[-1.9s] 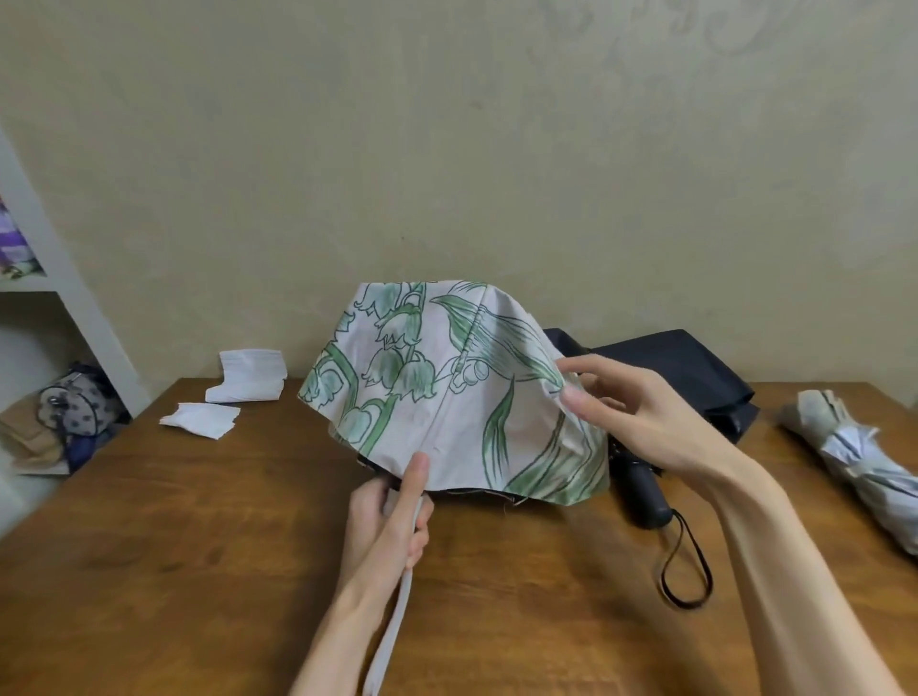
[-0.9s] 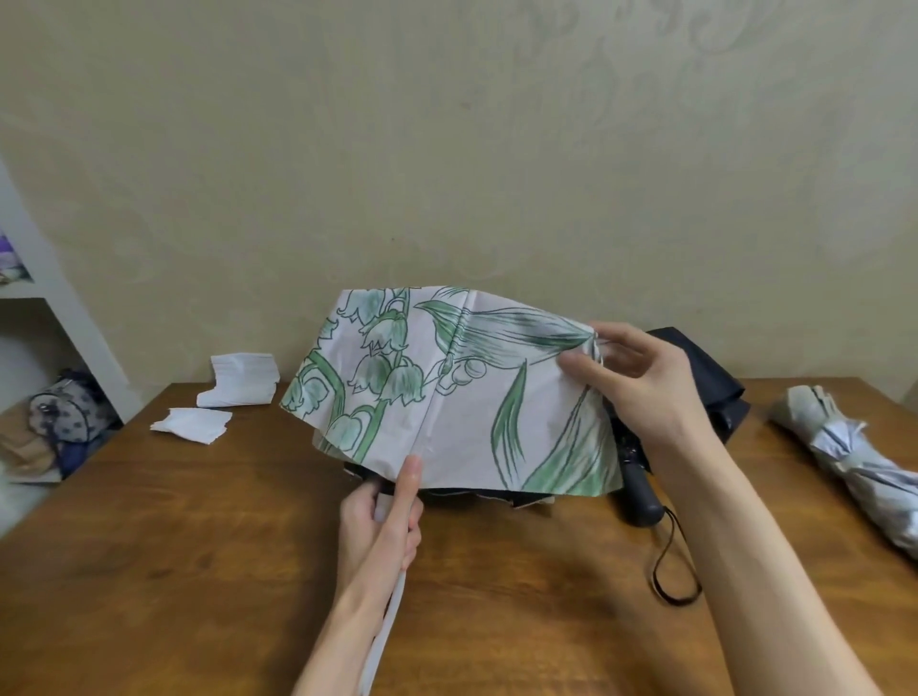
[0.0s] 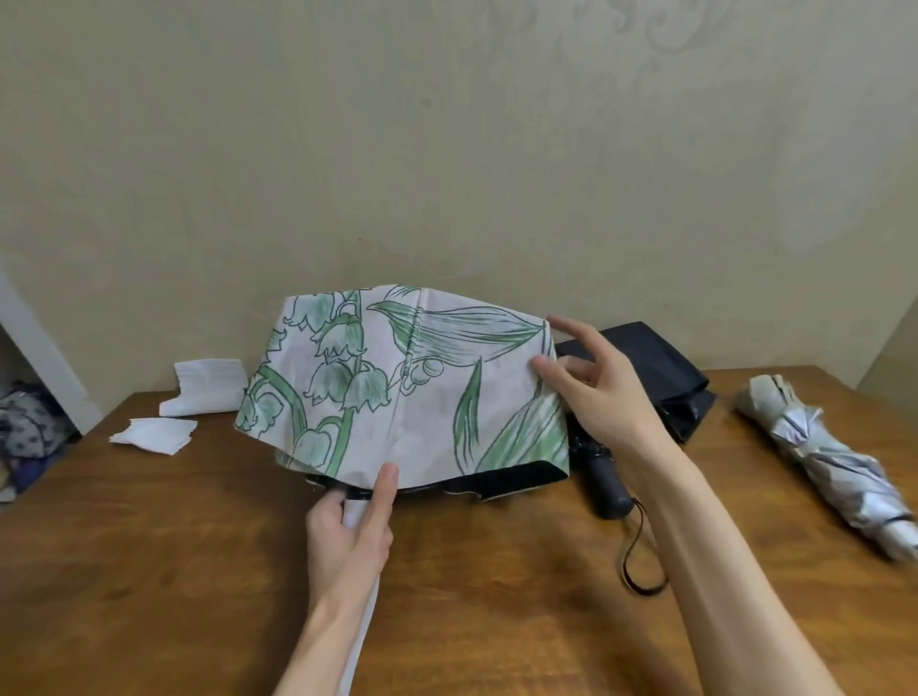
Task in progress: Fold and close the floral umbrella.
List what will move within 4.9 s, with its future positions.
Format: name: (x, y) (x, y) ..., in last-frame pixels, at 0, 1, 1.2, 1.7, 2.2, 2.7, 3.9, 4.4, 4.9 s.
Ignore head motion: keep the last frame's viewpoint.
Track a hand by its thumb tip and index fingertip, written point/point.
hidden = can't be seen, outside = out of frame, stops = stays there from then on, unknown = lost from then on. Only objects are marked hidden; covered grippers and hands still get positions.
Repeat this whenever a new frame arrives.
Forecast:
white and green floral umbrella: (399, 390) (426, 407) (431, 407) (431, 410) (427, 414) (409, 400) (394, 392) (405, 401) (411, 396)
left hand: (393, 471)/(385, 503) (404, 473)/(407, 496) (406, 475)/(408, 497) (403, 472)/(407, 492) (391, 473)/(395, 494) (385, 467)/(380, 509) (416, 470)/(400, 481) (421, 471)/(418, 514) (432, 480)/(420, 527)
right hand: (539, 354)/(545, 316) (557, 386)/(565, 391) (574, 363)/(582, 374) (554, 354)/(551, 360) (570, 388)/(581, 383) (538, 364)/(538, 376) (503, 338)/(487, 350) (421, 401)/(389, 382) (386, 401)/(408, 325)

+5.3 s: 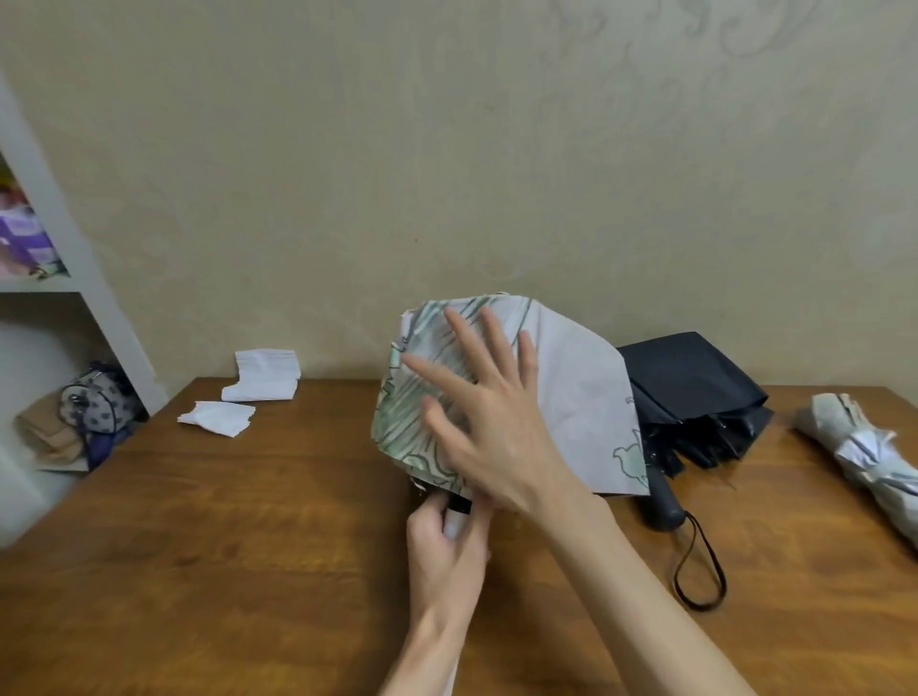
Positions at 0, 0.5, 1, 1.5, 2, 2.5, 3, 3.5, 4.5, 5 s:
white and green floral umbrella: (485, 399) (446, 377) (454, 381) (467, 398) (482, 399) (481, 405) (480, 399) (471, 390) (452, 391) (461, 396)
left hand: (495, 480)/(483, 521) (426, 448)/(419, 497) (431, 461)/(399, 505) (444, 473)/(422, 507) (467, 477)/(445, 515) (454, 479)/(436, 506) (456, 473)/(423, 512) (458, 468)/(427, 514) (486, 476)/(470, 497) (487, 473)/(487, 511)
right hand: (431, 396)/(410, 359) (553, 377)/(552, 375) (598, 333)/(595, 306) (594, 368)/(579, 359) (602, 376)/(597, 385) (598, 364)/(631, 373) (623, 340)/(622, 315) (592, 367)/(589, 362) (521, 363)/(530, 395) (471, 384)/(460, 349)

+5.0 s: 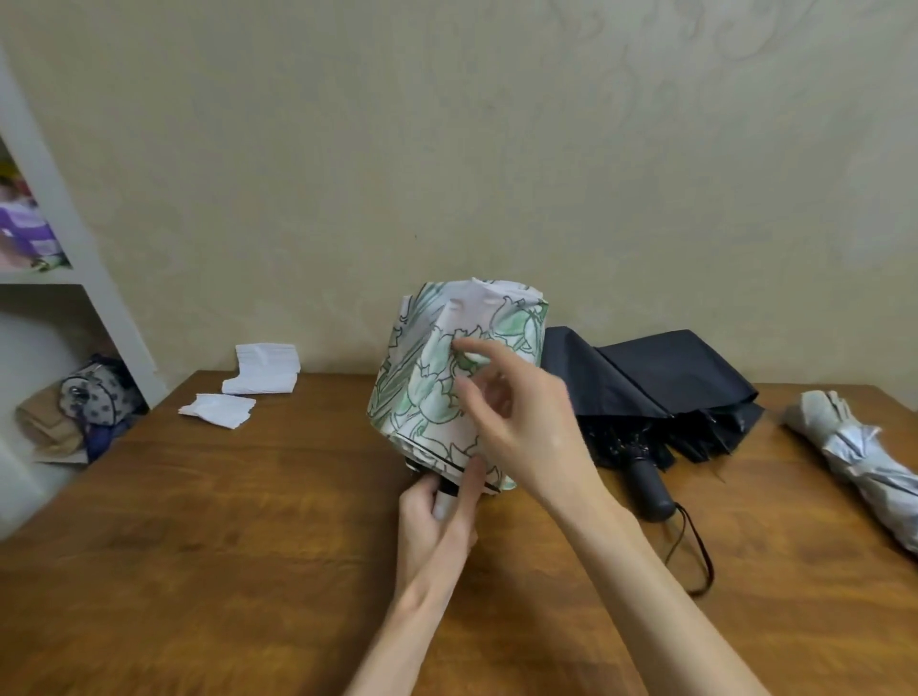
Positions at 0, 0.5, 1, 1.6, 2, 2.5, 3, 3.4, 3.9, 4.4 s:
white and green floral umbrella: (459, 387) (467, 390) (469, 393) (475, 401) (461, 376) (455, 384) (470, 386) (450, 381) (449, 380) (456, 381)
left hand: (484, 462)/(484, 498) (491, 470)/(486, 497) (489, 472)/(488, 476) (520, 476)/(500, 491) (453, 440)/(451, 494) (417, 438)/(425, 483) (415, 436)/(419, 483) (407, 435)/(411, 475) (411, 438)/(411, 483) (421, 444)/(413, 498)
right hand: (469, 375)/(458, 342) (482, 299)/(487, 294) (456, 297)/(485, 285) (480, 295)/(504, 292) (548, 293)/(533, 273) (582, 380)/(603, 389) (606, 331)/(604, 299) (581, 360)/(582, 356) (586, 348)/(574, 355) (599, 339)/(585, 353)

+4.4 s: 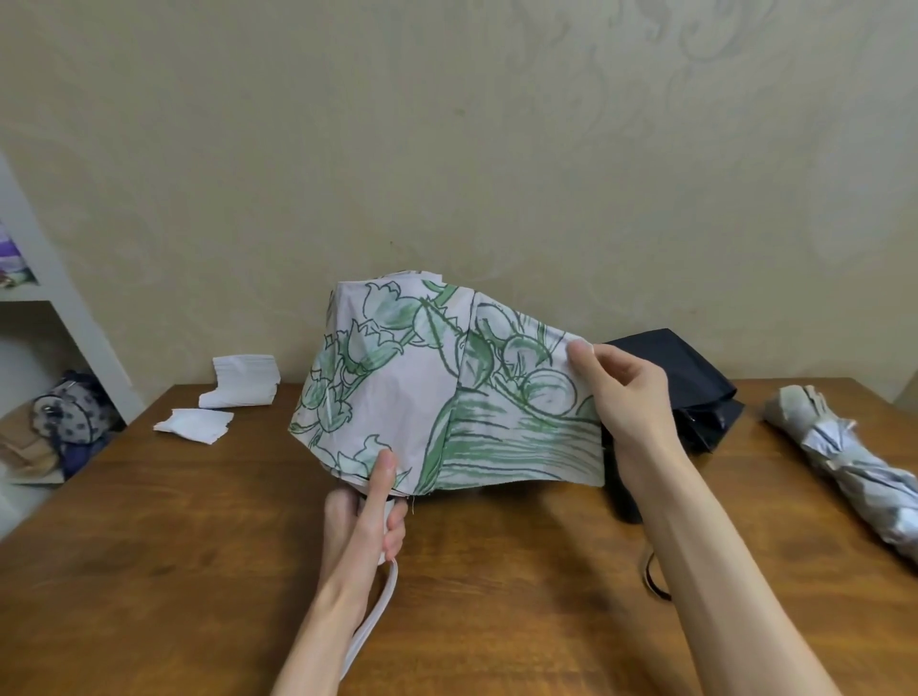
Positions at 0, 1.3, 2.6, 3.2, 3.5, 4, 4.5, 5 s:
left hand: (394, 457)/(389, 511) (446, 463)/(466, 494) (380, 442)/(417, 481) (378, 442)/(404, 503) (379, 451)/(386, 502) (381, 449)/(390, 498) (386, 457)/(396, 502) (382, 451)/(406, 496)
right hand: (574, 342)/(560, 357) (447, 378)/(430, 345) (549, 362)/(542, 365) (551, 342)/(546, 334) (548, 378)/(543, 348) (571, 356)/(558, 348) (549, 389)/(553, 388) (580, 349)/(576, 356)

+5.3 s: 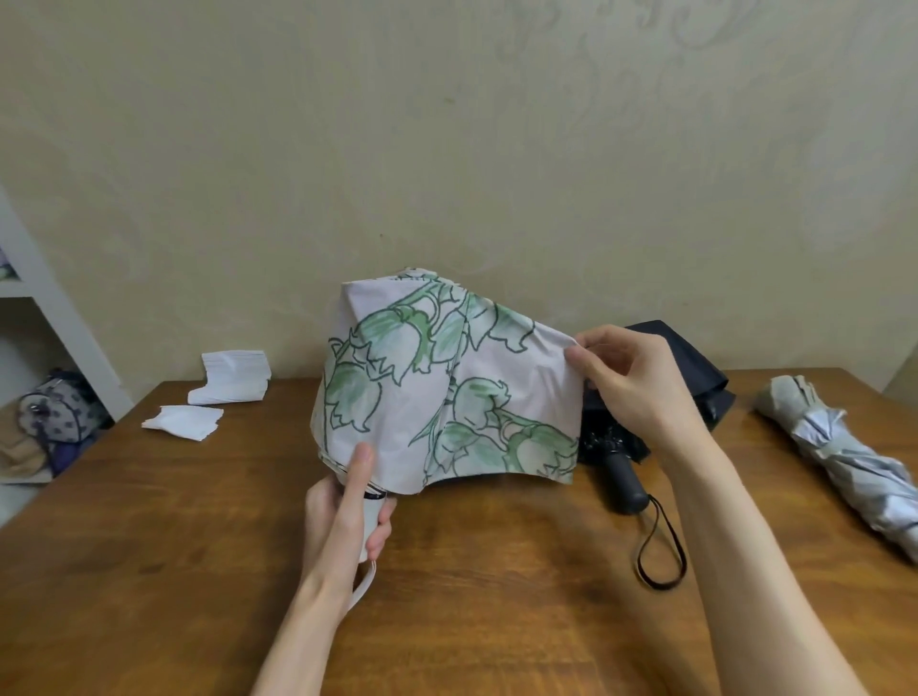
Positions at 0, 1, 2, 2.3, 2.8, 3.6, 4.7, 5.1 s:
white and green floral umbrella: (427, 387) (428, 385) (405, 375) (429, 385) (444, 392) (432, 386) (432, 395) (463, 419)
left hand: (368, 447)/(395, 486) (361, 446)/(399, 470) (350, 442)/(381, 475) (372, 447)/(404, 478) (382, 448)/(403, 493) (377, 438)/(412, 481) (414, 450)/(435, 485) (453, 479)/(458, 483)
right hand: (570, 348)/(566, 356) (564, 332)/(554, 359) (525, 437)/(516, 417) (547, 356)/(535, 359) (575, 320)/(562, 345) (534, 363)/(532, 378) (455, 352)/(451, 322) (488, 326)/(504, 328)

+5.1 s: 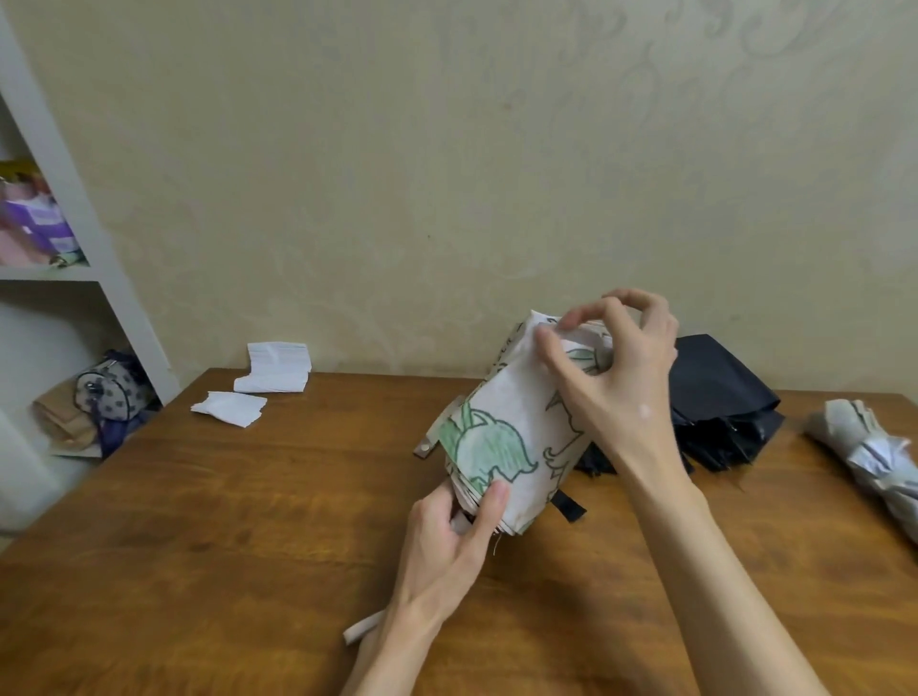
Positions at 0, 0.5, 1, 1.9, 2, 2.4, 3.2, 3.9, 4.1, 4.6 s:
white and green floral umbrella: (512, 423) (521, 427) (491, 394) (487, 397) (485, 397) (481, 397) (487, 396) (508, 396) (500, 391) (484, 395)
left hand: (501, 482)/(502, 487) (510, 481)/(506, 482) (457, 450)/(500, 476) (413, 438)/(464, 451) (416, 434)/(465, 457) (417, 439)/(458, 463) (449, 447)/(477, 498) (505, 458)/(495, 517) (483, 452)/(480, 527) (430, 448)/(426, 513)
right hand: (543, 331)/(558, 335) (560, 333)/(573, 345) (536, 359)/(571, 303) (615, 355)/(608, 332) (613, 360)/(602, 351) (613, 381)/(595, 381) (488, 405)/(500, 368) (482, 387)/(520, 371) (486, 370)/(516, 351) (600, 377)/(612, 387)

